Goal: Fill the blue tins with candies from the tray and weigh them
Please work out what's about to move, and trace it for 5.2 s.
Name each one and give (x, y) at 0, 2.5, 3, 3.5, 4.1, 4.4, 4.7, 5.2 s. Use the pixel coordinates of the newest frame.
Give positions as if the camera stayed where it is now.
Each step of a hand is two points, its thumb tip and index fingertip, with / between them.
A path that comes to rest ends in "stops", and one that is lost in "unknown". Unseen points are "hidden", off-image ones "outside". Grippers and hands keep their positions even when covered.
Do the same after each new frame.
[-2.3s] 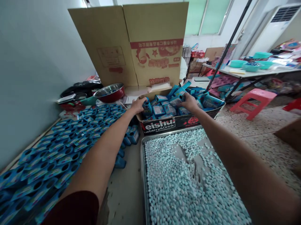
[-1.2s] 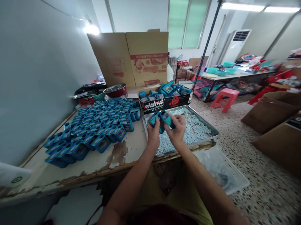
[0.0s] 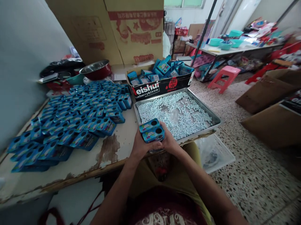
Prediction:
blue candy tin: (150, 127) (155, 105) (167, 104) (159, 101) (158, 106) (157, 106) (158, 104) (148, 101)
blue candy tin: (153, 135) (159, 112) (172, 109) (161, 106) (159, 110) (158, 110) (159, 109) (150, 107)
left hand: (163, 142)/(150, 125) (162, 106)/(157, 104) (171, 103)/(171, 103) (165, 113)/(156, 104) (162, 115)/(155, 108) (162, 115)/(155, 108) (162, 113)/(154, 105) (155, 110)/(147, 103)
right hand: (152, 147)/(154, 120) (180, 109)/(180, 109) (181, 105)/(171, 104) unknown

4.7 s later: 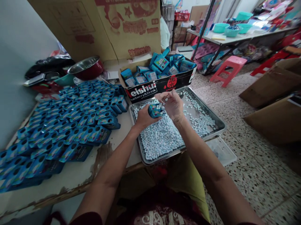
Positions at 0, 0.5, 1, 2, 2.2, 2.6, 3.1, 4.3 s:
blue candy tin: (155, 108) (145, 105) (146, 108) (150, 110) (149, 110) (145, 109) (152, 112) (145, 105)
blue candy tin: (157, 113) (147, 111) (148, 113) (151, 115) (150, 115) (147, 115) (153, 117) (147, 110)
left hand: (160, 117)/(151, 109) (152, 115)/(143, 107) (151, 118)/(142, 109) (156, 120)/(149, 110) (154, 120)/(147, 111) (152, 120)/(144, 110) (156, 122)/(148, 113) (152, 116)/(142, 106)
right hand: (176, 87)/(161, 95) (164, 139)/(158, 128) (162, 96)/(161, 100) unknown

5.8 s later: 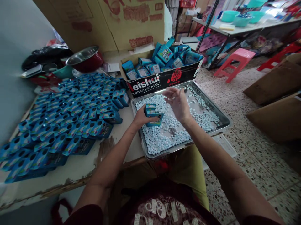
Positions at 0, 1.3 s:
blue candy tin: (154, 117) (149, 121)
left hand: (160, 120)/(153, 109) (151, 128)/(150, 111)
right hand: (172, 90)/(164, 92) (173, 80)/(165, 88)

